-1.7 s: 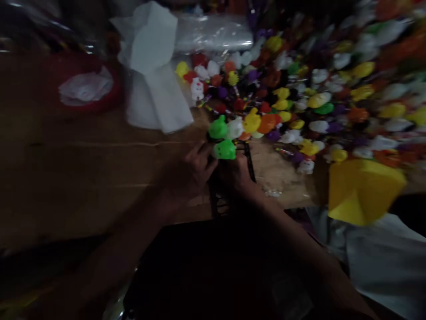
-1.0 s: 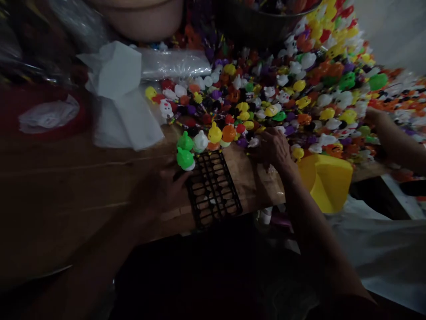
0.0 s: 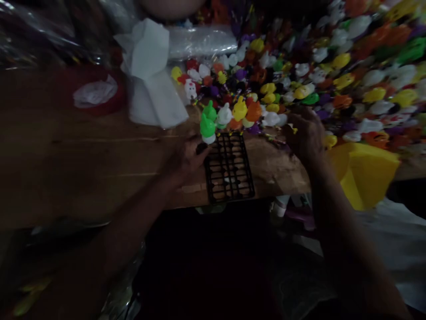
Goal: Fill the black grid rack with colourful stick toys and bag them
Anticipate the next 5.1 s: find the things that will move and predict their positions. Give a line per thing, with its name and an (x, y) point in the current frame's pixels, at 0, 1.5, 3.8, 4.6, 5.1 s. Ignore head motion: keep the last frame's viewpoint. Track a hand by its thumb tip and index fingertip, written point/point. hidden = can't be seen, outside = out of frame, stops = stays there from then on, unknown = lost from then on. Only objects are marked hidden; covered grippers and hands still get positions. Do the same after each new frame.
black grid rack: (228, 167) (225, 176) (229, 173) (236, 170) (236, 170)
white animal stick toy: (272, 119) (228, 132) stops
yellow animal stick toy: hidden hidden (305, 95) (251, 149) (251, 142)
left hand: (209, 149)/(210, 143) (211, 152)/(211, 142) (216, 147)/(208, 150) (201, 118)/(202, 112) (241, 117)/(252, 102)
right hand: (279, 126)/(274, 130) (219, 148)/(219, 144) (309, 95)/(306, 91) (271, 155)/(265, 145) (259, 160)/(261, 159)

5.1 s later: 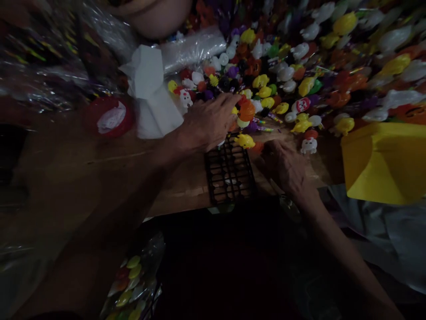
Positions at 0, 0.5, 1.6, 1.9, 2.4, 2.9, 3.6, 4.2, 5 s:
yellow animal stick toy: (245, 141) (269, 144) (231, 135) (223, 134) stops
white cat stick toy with dark collar: hidden hidden hidden hidden hidden hidden (276, 117) (251, 130) (239, 130)
red stick toy: hidden hidden hidden hidden hidden hidden (173, 9) (220, 183) (221, 182)
purple ball stick toy: hidden hidden (289, 157) (259, 147) (268, 154) stops
left hand: (230, 118)/(242, 100) (239, 105)/(244, 85) (245, 128)/(246, 107) (242, 126)/(244, 108) (228, 134)/(228, 116) (223, 85)/(233, 83) (190, 60)/(187, 63) (219, 189)/(222, 181) (225, 193)/(223, 190)
right hand: (261, 157)/(263, 156) (255, 143)/(252, 143) (247, 145)/(244, 140) (277, 149)/(275, 145) (262, 140)/(257, 133) (274, 118)/(270, 121) (264, 144)/(264, 151) (236, 146)/(239, 150) (245, 168)/(239, 161)

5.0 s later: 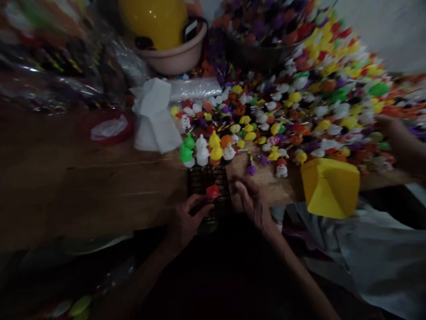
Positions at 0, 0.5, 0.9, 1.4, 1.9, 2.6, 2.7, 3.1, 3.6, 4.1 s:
black grid rack: (208, 188) (208, 188) (219, 186) (216, 191) (217, 186) (217, 188) (217, 188) (216, 189) (217, 188) (217, 184)
orange pumpkin stick toy: hidden hidden hidden (264, 118) (257, 161) stops
left hand: (216, 201)/(214, 199) (207, 199)/(213, 195) (209, 196)/(213, 184) (207, 198)/(211, 185) (205, 193)/(211, 183) (204, 194)/(212, 184) (204, 194)/(212, 184) (204, 194)/(212, 184) (206, 194)/(213, 183) (199, 184)/(201, 181)
right hand: (235, 179)/(229, 174) (258, 139)/(259, 145) (285, 125)/(285, 117) (271, 126)/(268, 124) (257, 182)/(259, 170) (305, 136)/(311, 135) (315, 129)/(319, 133) (285, 113)/(286, 119) (284, 137)/(281, 137) (251, 173)/(252, 171)

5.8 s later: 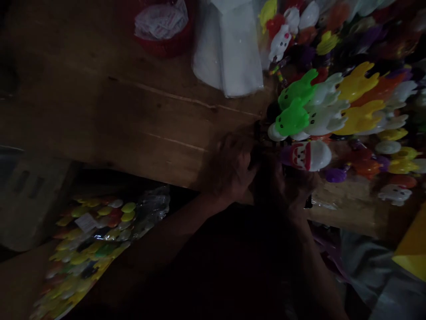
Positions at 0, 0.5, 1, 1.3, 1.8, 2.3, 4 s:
black grid rack: (276, 169) (280, 173) (280, 169) (286, 171) (299, 184) (298, 182) hidden
white, red and purple stick toy: (308, 156) (382, 208) (290, 181) (300, 153) (315, 149) (311, 147) (280, 150)
left hand: (259, 157)/(256, 147) (262, 157)/(257, 148) (259, 156)/(255, 151) (263, 159)/(269, 146) (275, 162)/(284, 143) (273, 151)/(273, 151) unknown
right hand: (265, 154)/(271, 164) (302, 163)/(293, 156) (267, 163)/(271, 160) (269, 153)/(274, 157) (273, 154)/(270, 158) (269, 157)/(265, 164) (346, 73)/(335, 69)

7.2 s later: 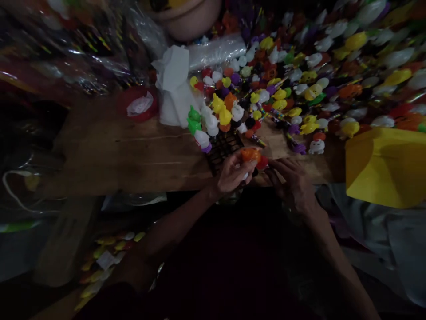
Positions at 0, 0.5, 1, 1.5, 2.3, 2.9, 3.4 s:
black grid rack: (225, 151) (223, 159) (222, 158) (218, 162) (232, 158) (226, 160) (214, 146)
orange pumpkin stick toy: (251, 156) (249, 135) (237, 129) (227, 134) (218, 137) (218, 137) (211, 128)
white cat stick toy with orange collar: (246, 177) hidden hidden hidden (216, 167) (265, 131) (259, 139)
left hand: (264, 160)/(262, 153) (212, 175)/(220, 168) (209, 174)/(217, 166) (210, 173)/(217, 166) (225, 162)/(230, 155) (217, 167)/(228, 163) (200, 143)/(211, 130)
right hand: (264, 170)/(259, 166) (231, 153)/(231, 153) (220, 144)/(221, 148) (215, 148)/(220, 153) (257, 144)/(255, 145) (244, 149)/(246, 148) (240, 147)/(240, 151)

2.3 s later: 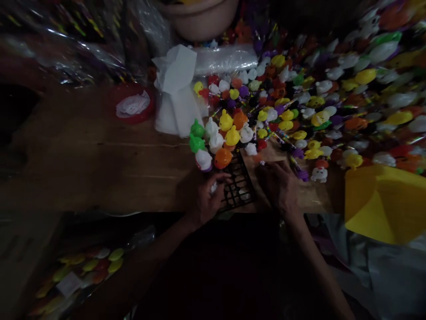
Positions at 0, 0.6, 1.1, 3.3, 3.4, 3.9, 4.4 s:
black grid rack: (234, 182) (227, 184) (221, 180) (225, 190) (228, 192) (231, 198) (231, 181)
orange pumpkin stick toy: (223, 157) (223, 157) (218, 153) hidden hidden hidden (215, 167)
white cat stick toy with orange collar: (214, 187) (270, 154) (262, 160) hidden hidden hidden hidden
left hand: (226, 184)/(232, 177) (217, 189)/(229, 186) (204, 173)/(219, 159) (214, 179)/(217, 179) (214, 181)/(220, 180) (210, 180)/(220, 176) (235, 189)/(252, 183)
right hand: (261, 166)/(258, 166) (247, 172)/(248, 170) (243, 169)/(242, 172) unknown

